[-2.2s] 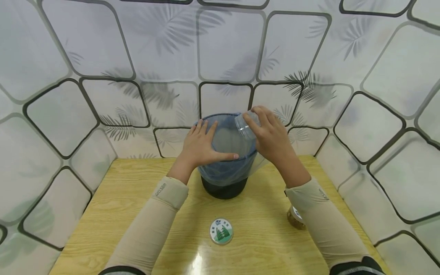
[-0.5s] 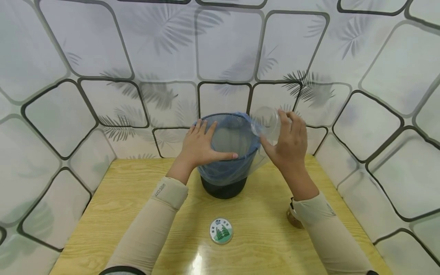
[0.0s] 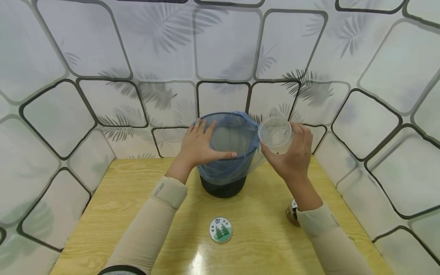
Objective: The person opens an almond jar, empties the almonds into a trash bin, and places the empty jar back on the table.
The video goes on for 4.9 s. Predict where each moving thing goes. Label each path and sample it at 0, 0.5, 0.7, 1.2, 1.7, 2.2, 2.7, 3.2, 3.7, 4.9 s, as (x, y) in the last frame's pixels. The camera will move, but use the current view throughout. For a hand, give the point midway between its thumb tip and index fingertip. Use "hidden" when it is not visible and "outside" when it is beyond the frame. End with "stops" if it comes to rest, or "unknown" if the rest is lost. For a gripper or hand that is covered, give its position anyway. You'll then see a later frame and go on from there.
empty clear plastic jar: (276, 135) (279, 145) (279, 146) (282, 151) (284, 160) (280, 168) (273, 179) (266, 186) (261, 198) (254, 210)
right hand: (276, 132) (278, 141) (278, 143) (280, 148) (281, 158) (278, 167) (271, 175) (264, 185) (259, 195) (253, 207)

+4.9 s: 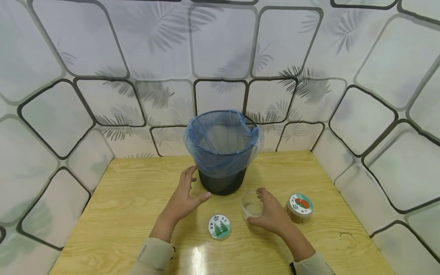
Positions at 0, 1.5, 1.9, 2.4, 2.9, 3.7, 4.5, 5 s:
left hand: (204, 178) (213, 185) (217, 189) (223, 192) (231, 195) (239, 197) (245, 198) (247, 198)
right hand: (251, 204) (256, 207) (261, 206) (267, 203) (273, 200) (279, 201) (285, 201) (288, 201)

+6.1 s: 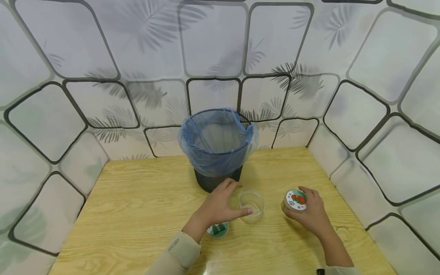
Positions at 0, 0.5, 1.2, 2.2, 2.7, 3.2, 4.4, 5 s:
left hand: (248, 196) (250, 197) (256, 196) (263, 200) (267, 203) (268, 203) (277, 199) (283, 203)
right hand: (291, 198) (293, 198) (293, 204) (293, 205) (294, 205) (294, 206) (288, 205) (284, 204)

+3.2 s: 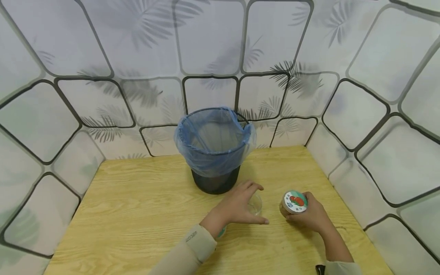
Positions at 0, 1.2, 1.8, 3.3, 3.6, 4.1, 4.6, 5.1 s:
clear jar of almonds: (291, 207) (287, 207) (285, 208) (281, 207) (281, 206) (279, 205) stops
round jar lid with red almond picture: (295, 202) (289, 202) (287, 202) (281, 201) (279, 200) (275, 199) (272, 198) (268, 197)
left hand: (266, 204) (275, 200) (281, 204) (284, 202) (283, 202) (281, 200) (277, 196) (273, 195)
right hand: (292, 206) (286, 206) (282, 205) (276, 203) (274, 203) (272, 201) (271, 201) (268, 200)

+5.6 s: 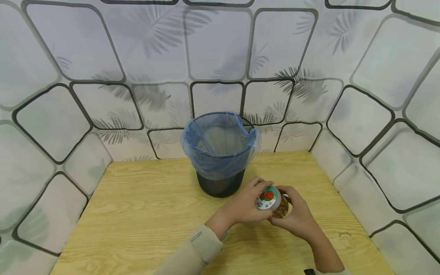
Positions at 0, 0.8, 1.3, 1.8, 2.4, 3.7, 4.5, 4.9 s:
round jar lid with red almond picture: (267, 198) (260, 199) stops
left hand: (272, 196) (265, 198) (262, 197) (263, 197) (263, 195) (263, 200) stops

